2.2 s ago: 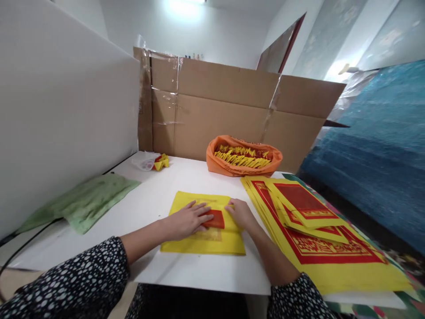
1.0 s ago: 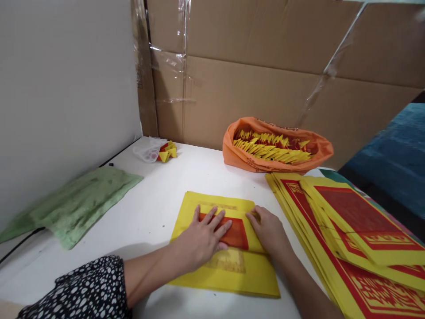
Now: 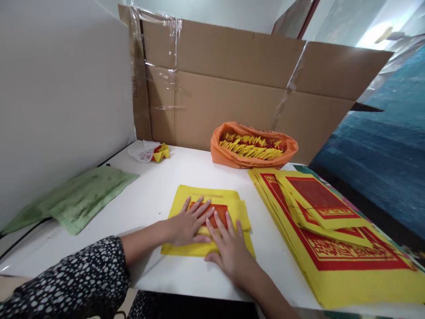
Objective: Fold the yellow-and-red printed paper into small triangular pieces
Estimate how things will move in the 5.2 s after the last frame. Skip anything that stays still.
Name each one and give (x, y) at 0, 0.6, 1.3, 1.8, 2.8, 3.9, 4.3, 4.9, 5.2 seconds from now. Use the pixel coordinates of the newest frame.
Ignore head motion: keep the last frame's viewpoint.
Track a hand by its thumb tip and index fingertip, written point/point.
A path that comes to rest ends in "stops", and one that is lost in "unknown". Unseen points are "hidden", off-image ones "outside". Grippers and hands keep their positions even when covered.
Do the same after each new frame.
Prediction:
yellow-and-red paper sheet: (214, 215) (210, 213) (220, 211) (220, 209) (221, 212) (216, 207) (216, 219) (217, 209) (218, 208)
left hand: (209, 242)/(215, 212) (178, 218)/(197, 210) (186, 219)/(189, 218) (188, 209)/(191, 206) (208, 243)/(205, 225) (187, 221)/(207, 219) (191, 220)/(200, 215) (185, 209)/(192, 205) (182, 213)/(192, 201)
right hand: (205, 255)/(206, 220) (230, 231)/(233, 210) (209, 223)/(209, 226) (215, 215)/(208, 210) (218, 251)/(217, 230) (224, 214)/(214, 200) (228, 213)/(211, 206) (200, 224)/(202, 223) (206, 214)/(207, 213)

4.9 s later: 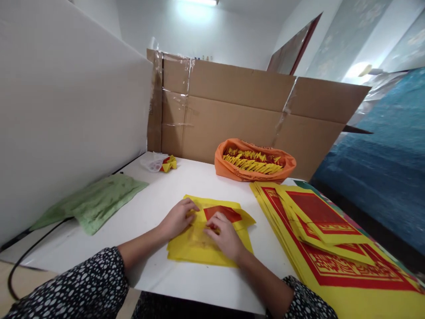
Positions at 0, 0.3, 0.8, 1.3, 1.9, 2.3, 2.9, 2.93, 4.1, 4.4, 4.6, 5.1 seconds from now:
yellow-and-red paper sheet: (221, 217) (222, 216) (223, 215) (224, 216) (225, 218) (225, 217) (216, 221) (217, 221) (214, 220) stops
left hand: (192, 215)/(198, 212) (189, 219)/(198, 208) (195, 210)/(199, 204) (195, 210)/(198, 208) (215, 251)/(217, 235) (213, 224)/(221, 210) (207, 226)/(210, 225) (207, 221)/(209, 222) (204, 216)/(213, 213) (207, 216)/(214, 216) (205, 220)/(213, 214) (203, 212)/(197, 219)
right hand: (205, 230)/(207, 230) (211, 221)/(212, 221) (214, 218)/(207, 217) (213, 217)/(208, 217) (246, 223)/(242, 226) (232, 217)/(233, 212) (231, 225)/(224, 221) (232, 220)/(224, 215) (226, 230)/(215, 218) (223, 232)/(214, 218) (217, 245)/(214, 220) (216, 255)/(211, 225)

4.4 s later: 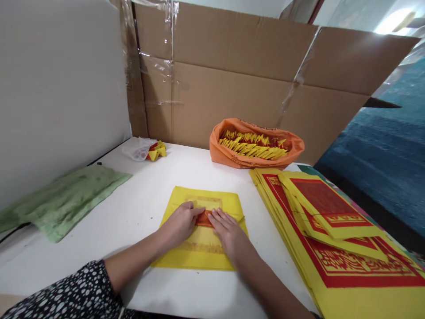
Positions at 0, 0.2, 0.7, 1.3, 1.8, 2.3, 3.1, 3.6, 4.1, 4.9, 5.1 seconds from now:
left hand: (197, 213)/(206, 212) (195, 217)/(204, 210) (192, 210)/(185, 217) (188, 224)/(186, 213) (208, 214)/(208, 210) unknown
right hand: (216, 230)/(206, 215) (208, 247)/(206, 218) (207, 260)/(202, 225) (207, 259)/(201, 226) (210, 247)/(213, 213) (206, 251)/(194, 240) (211, 229)/(209, 233) (204, 242)/(199, 229) (200, 254)/(200, 229) (204, 228)/(209, 205) (201, 230)/(204, 214)

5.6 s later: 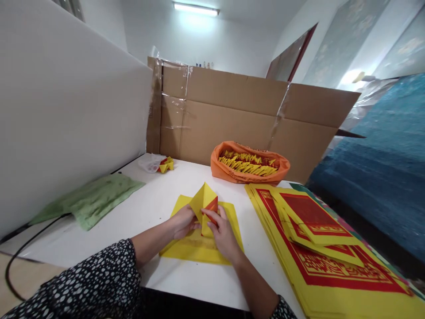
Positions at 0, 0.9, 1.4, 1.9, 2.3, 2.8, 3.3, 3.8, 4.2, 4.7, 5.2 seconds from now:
yellow-and-red paper sheet: (207, 207) (207, 227) (209, 226) (209, 217) (210, 217) (211, 218) (210, 217) (206, 215) (209, 210) (211, 205) (202, 196)
left hand: (206, 208)/(209, 207) (202, 227)/(215, 215) (206, 236)/(215, 221) (207, 219)/(200, 221) (207, 218)/(201, 219) (206, 220)/(200, 218) (209, 213)/(212, 204) (206, 201)/(203, 208) (203, 200)/(205, 203) (214, 203)/(210, 201) (205, 197)/(199, 185)
right hand: (210, 222)/(203, 209) (215, 243)/(201, 239) (210, 241)/(202, 239) (208, 232)/(205, 222) (189, 257)/(200, 228) (187, 255)/(199, 230) (203, 245)/(207, 220) (203, 220)/(209, 222) (218, 212)/(220, 224) (213, 213)/(217, 214) (207, 202)/(208, 195)

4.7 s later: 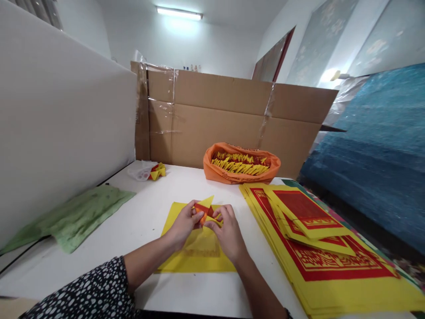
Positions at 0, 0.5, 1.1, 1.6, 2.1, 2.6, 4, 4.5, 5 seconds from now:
yellow-and-red paper sheet: (206, 212) (197, 203) (230, 195) stops
yellow-and-red paper sheet: (201, 239) (201, 239) (195, 227) (199, 228) (200, 231) (203, 235) (205, 229) stops
left hand: (209, 209)/(205, 207) (199, 204)/(193, 191) (194, 283)/(217, 246) (199, 274)/(217, 245) (202, 272)/(213, 244) (199, 268)/(215, 237) (208, 237)/(214, 226) (209, 238)/(215, 227) (208, 259)/(213, 226)
right hand: (208, 219)/(213, 220) (202, 209)/(202, 201) (235, 195)/(235, 194) (228, 212)/(224, 205) (234, 274)/(225, 250) (234, 250)/(234, 256) (226, 217)/(229, 220) (226, 217)/(229, 220) (191, 271)/(200, 233)

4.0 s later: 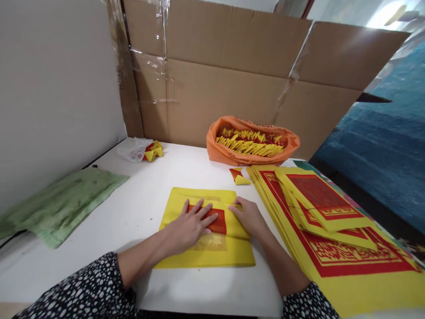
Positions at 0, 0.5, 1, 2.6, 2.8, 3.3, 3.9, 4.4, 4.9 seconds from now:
yellow-and-red paper sheet: (208, 221) (209, 222) (207, 219) (209, 223) (211, 220) (213, 216) (213, 216) (214, 216) (217, 219)
left hand: (211, 229)/(218, 215) (212, 231)/(218, 217) (212, 253)/(217, 217) (177, 247)/(188, 237) (172, 232)/(180, 230) (179, 217)/(181, 209) (178, 213)/(183, 210) (183, 230)/(188, 230) (200, 259)/(210, 231)
right hand: (231, 205)/(234, 209) (231, 206)/(234, 208) (192, 265)/(202, 223) (194, 246)/(186, 232) (197, 240)/(190, 240) (201, 225)/(196, 212) (203, 222)/(195, 218) (204, 228)/(197, 229) (213, 249)/(207, 242)

